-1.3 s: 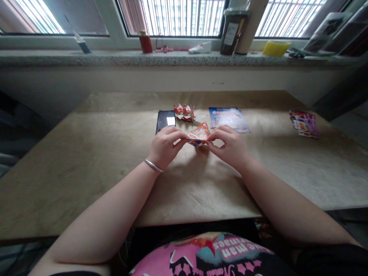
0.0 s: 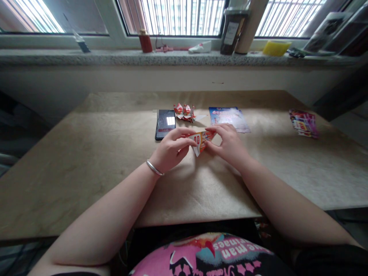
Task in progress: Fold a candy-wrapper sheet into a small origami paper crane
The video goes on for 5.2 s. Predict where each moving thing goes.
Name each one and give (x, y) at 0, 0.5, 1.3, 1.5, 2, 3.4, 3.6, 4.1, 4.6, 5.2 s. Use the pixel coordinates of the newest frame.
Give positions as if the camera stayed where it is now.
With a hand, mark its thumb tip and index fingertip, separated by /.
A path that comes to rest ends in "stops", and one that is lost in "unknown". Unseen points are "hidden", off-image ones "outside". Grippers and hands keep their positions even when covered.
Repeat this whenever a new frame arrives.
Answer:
orange and blue printed paper sheet: (200, 142) (200, 136) (197, 138) (195, 141) (196, 147) (194, 144) stops
left hand: (189, 145)/(197, 147) (186, 143)/(192, 152) (190, 144)/(198, 143) (192, 149)/(198, 149) (197, 162)/(198, 160) (196, 166)/(201, 161) (196, 165)/(202, 161) (196, 165)/(205, 159) stops
right hand: (207, 141)/(206, 132) (208, 140)/(209, 141) (207, 147)/(208, 149) (207, 154)/(206, 156) (212, 152)/(210, 153) (208, 147)/(207, 150) (208, 145)/(206, 147) (208, 141)/(205, 139) (208, 137)/(203, 138) (206, 137)/(205, 132)

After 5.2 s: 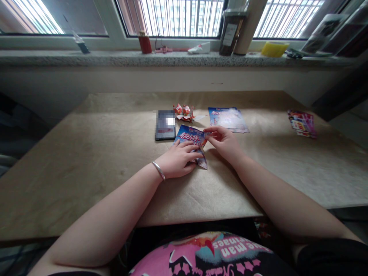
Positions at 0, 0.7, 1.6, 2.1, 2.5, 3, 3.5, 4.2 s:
orange and blue printed paper sheet: (191, 143) (192, 143) (194, 148) (194, 149) (194, 149) (197, 146) (197, 145) (200, 144)
left hand: (195, 165)/(203, 158) (192, 163)/(200, 150) (194, 161)/(200, 133) (189, 157)/(201, 136) (189, 156)/(200, 136) (193, 150)/(197, 146) (194, 146)/(198, 145) (198, 145)/(198, 145)
right hand: (205, 137)/(204, 132) (207, 136)/(209, 133) (202, 149)/(206, 149) (201, 150)/(206, 151) (201, 147)/(205, 149) (204, 145)/(202, 147) (201, 147)/(202, 147) (200, 147)/(199, 145)

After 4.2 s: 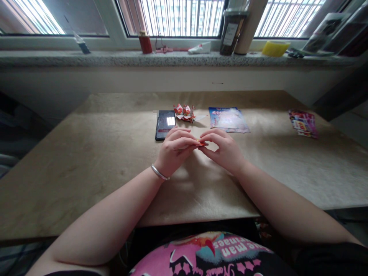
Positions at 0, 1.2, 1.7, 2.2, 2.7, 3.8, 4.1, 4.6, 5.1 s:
orange and blue printed paper sheet: (200, 144) (197, 141) (197, 141) (196, 140) (196, 141) (197, 140) (197, 140) (199, 136) (200, 138)
left hand: (198, 146)/(198, 146) (191, 143)/(195, 140) (192, 143)/(195, 141) (191, 142)/(194, 140) (189, 141)/(192, 139) (190, 142)/(192, 141) (192, 142)/(193, 141) (195, 145)/(195, 144) (196, 146)/(198, 144)
right hand: (201, 147)/(200, 145) (204, 144)/(204, 146) (204, 144)/(207, 147) (206, 143)/(207, 145) (205, 144)/(205, 143) (205, 144)/(209, 147) (206, 143)/(204, 144) (207, 143)/(205, 146) (205, 145)/(204, 147)

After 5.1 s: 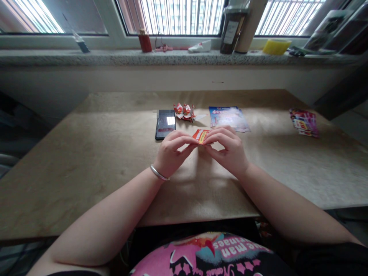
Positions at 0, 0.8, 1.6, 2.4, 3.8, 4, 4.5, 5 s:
orange and blue printed paper sheet: (200, 137) (200, 140) (203, 140) (198, 144) (199, 146) (200, 144) stops
left hand: (197, 146)/(198, 143) (192, 142)/(194, 141) (194, 142)/(194, 142) (197, 147)/(195, 149) (197, 150)/(196, 152) (198, 150)/(196, 153) (195, 148)/(194, 150) (194, 146)/(193, 149)

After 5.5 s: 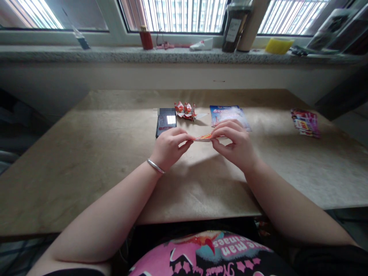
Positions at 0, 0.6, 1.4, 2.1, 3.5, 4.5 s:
orange and blue printed paper sheet: (204, 138) (204, 131) (201, 138) (198, 143) (195, 144) (195, 142)
left hand: (192, 141)/(193, 140) (187, 134)/(188, 132) (189, 140)/(195, 134) (190, 138)/(189, 139) (196, 162)/(200, 157) (196, 161)/(203, 154)
right hand: (213, 140)/(213, 142) (214, 137)/(213, 139) (210, 138)/(206, 134) (207, 158)/(205, 158) (214, 151)/(209, 152) (210, 144)/(208, 145)

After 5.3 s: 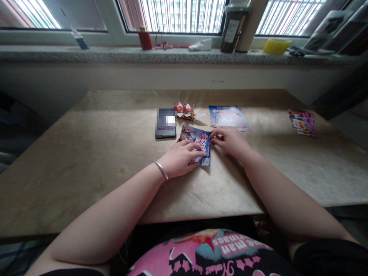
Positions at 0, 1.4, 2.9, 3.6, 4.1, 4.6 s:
left hand: (199, 163)/(206, 156) (198, 163)/(206, 158) (197, 162)/(198, 132) (194, 154)/(202, 130) (196, 154)/(202, 135) (200, 149)/(197, 142)
right hand: (211, 140)/(209, 140) (207, 136)/(210, 129) (208, 144)/(207, 138) (205, 144)/(207, 140) (204, 148)/(203, 145) (204, 148)/(202, 145)

